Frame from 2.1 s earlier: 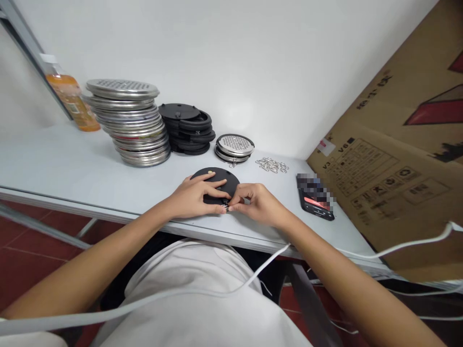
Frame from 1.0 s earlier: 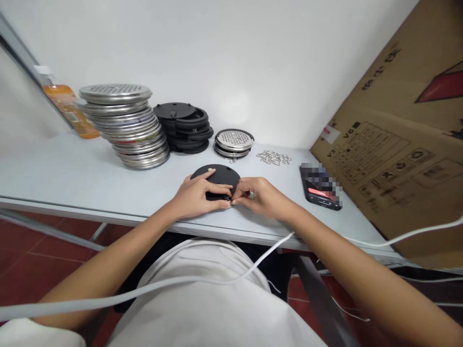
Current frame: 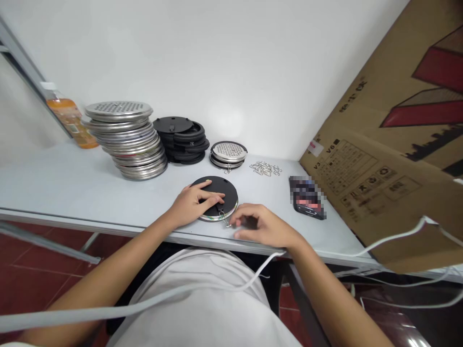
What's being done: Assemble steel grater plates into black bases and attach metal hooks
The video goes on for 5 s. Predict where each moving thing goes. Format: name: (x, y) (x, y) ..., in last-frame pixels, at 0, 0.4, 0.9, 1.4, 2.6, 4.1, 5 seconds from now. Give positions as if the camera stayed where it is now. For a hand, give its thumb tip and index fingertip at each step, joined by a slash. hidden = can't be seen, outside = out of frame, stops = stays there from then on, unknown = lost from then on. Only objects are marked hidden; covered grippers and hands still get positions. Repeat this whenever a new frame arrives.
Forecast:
black round base with steel grater plate: (214, 198) (213, 197) (211, 198) (216, 183) (244, 153) (230, 145) (229, 143)
small metal hook: (229, 224) (227, 225) hidden hidden (255, 180) hidden (227, 166)
left hand: (220, 197)/(224, 200) (201, 178)/(206, 178) (178, 166)/(190, 174) (180, 167)/(193, 170) (197, 179)/(203, 177) (209, 191)/(212, 192) (210, 192)/(206, 201)
right hand: (235, 231)/(233, 225) (232, 212)/(232, 193) (219, 223)/(218, 197) (231, 198)/(227, 186) (264, 158)/(258, 161) (235, 149)/(231, 157) (263, 154)/(260, 162)

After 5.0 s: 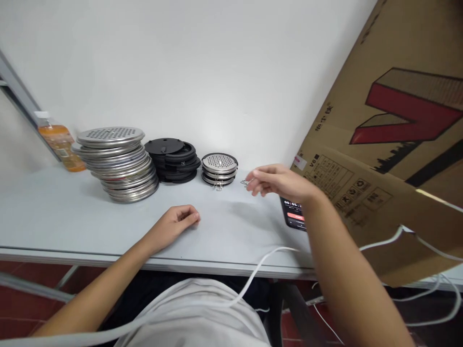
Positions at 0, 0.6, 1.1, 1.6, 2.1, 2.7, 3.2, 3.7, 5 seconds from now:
perforated steel lid: (111, 135) (111, 135) (111, 135) (111, 135) (117, 136) (117, 137) hidden hidden (214, 212)
small metal hook: hidden hidden hidden (248, 190) (254, 194) stops
left hand: (201, 214)/(198, 223) (209, 188)/(209, 188) (208, 201)/(209, 199) (136, 126)/(137, 114) (123, 153)/(128, 132) (126, 151)/(130, 132) unknown
right hand: (250, 173)/(248, 181) (263, 189)/(262, 187) (254, 192)/(253, 187) (257, 197)/(253, 192) (254, 200)/(261, 199) (267, 187)/(265, 186) (268, 189)/(265, 186) (265, 187)/(263, 186) (226, 242)/(213, 191)

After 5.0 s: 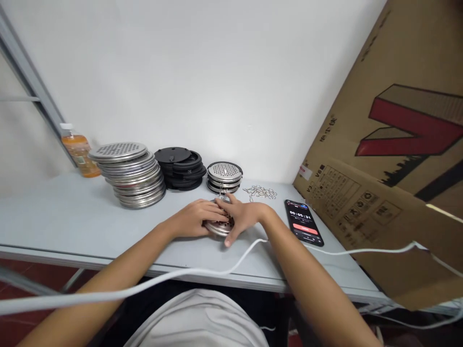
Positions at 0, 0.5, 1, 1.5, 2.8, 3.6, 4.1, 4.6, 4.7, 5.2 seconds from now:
perforated steel lid: (219, 220) (214, 217) (211, 216) (211, 218) (209, 211) (211, 209) (221, 198) (254, 190) stops
shallow round steel tray: (219, 227) (214, 223) (211, 222) (212, 224) (209, 218) (211, 216) (215, 216) (211, 216) stops
left hand: (213, 231)/(228, 221) (204, 241)/(210, 193) (203, 242)/(210, 190) (202, 243)/(206, 185) (204, 232)/(193, 176) (206, 229)/(190, 175) (205, 234)/(191, 176) (201, 238)/(207, 192) (203, 236)/(209, 196) (203, 219)/(208, 209)
right hand: (231, 251)/(218, 198) (221, 248)/(215, 194) (219, 246)/(212, 193) (220, 246)/(212, 195) (210, 237)/(206, 198) (215, 234)/(208, 198) (225, 218)/(217, 191) (277, 175)/(245, 183) (276, 174)/(244, 184) (270, 178)/(244, 187)

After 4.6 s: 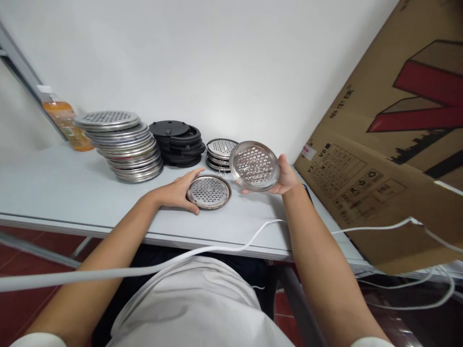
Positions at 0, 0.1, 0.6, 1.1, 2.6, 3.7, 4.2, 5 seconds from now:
perforated steel lid: (255, 166) (256, 166) (254, 169) (255, 169) (242, 182) (181, 181) stops
thin perforated steel disc: (209, 191) (209, 191) (209, 192) (207, 191) (197, 182) (242, 168) (282, 201) (243, 190)
shallow round steel tray: (209, 193) (210, 194) (209, 194) (209, 194) (209, 194) (209, 194) (170, 195) (207, 190)
left hand: (199, 213)/(206, 169) (201, 211)/(208, 173) (201, 195)/(207, 186) (196, 192)/(204, 185) (187, 179)/(192, 166) (222, 163)/(223, 156) (164, 207)/(173, 190) (195, 214)/(208, 208)
right hand: (280, 150)/(245, 160) (280, 149)/(245, 161) (273, 154)/(244, 164) (273, 151)/(246, 167) (252, 173)/(244, 184) (253, 165)/(249, 163) (287, 192)/(284, 183) (248, 184)/(250, 183)

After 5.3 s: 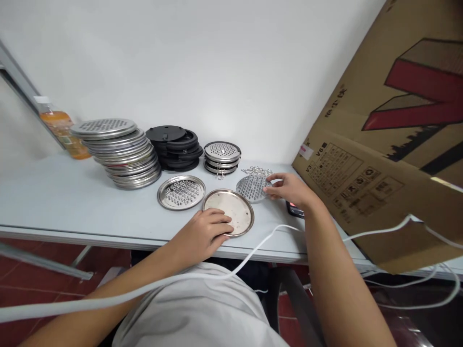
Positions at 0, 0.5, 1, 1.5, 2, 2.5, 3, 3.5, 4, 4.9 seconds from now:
thin perforated steel disc: (254, 187) (265, 183) (244, 176) (228, 188) (223, 198) (222, 204) (222, 207) (223, 207) stops
left hand: (228, 236)/(235, 233) (214, 217)/(223, 191) (205, 183)/(207, 181) (201, 220)/(212, 174) (204, 215)/(214, 182) (203, 214)/(212, 187) (203, 214)/(212, 188) (204, 214)/(214, 191) (205, 212)/(214, 194) (206, 212)/(215, 198)
right hand: (261, 189)/(265, 181) (271, 182)/(274, 175) (257, 180)/(255, 167) (242, 192)/(238, 179) (237, 199)/(230, 183) (238, 207)/(232, 194) (237, 210)/(232, 198) (239, 209)/(231, 195) (239, 200)/(235, 192) (238, 205)/(231, 192)

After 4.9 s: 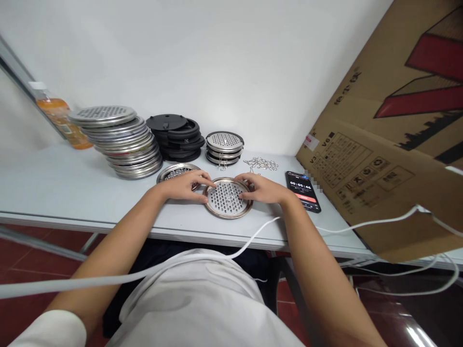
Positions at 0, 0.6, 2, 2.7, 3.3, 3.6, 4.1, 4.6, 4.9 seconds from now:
perforated steel lid: (179, 176) (179, 176) hidden (185, 171) (181, 162) (183, 158) (218, 162) (233, 193) (231, 197)
right hand: (240, 196)/(233, 183) (240, 194)/(238, 191) (271, 171)/(270, 171) (252, 165)/(257, 168) (229, 171)/(229, 168) (221, 182)/(223, 153) (219, 200)/(225, 138) (242, 225)/(236, 162) (239, 231)/(232, 170)

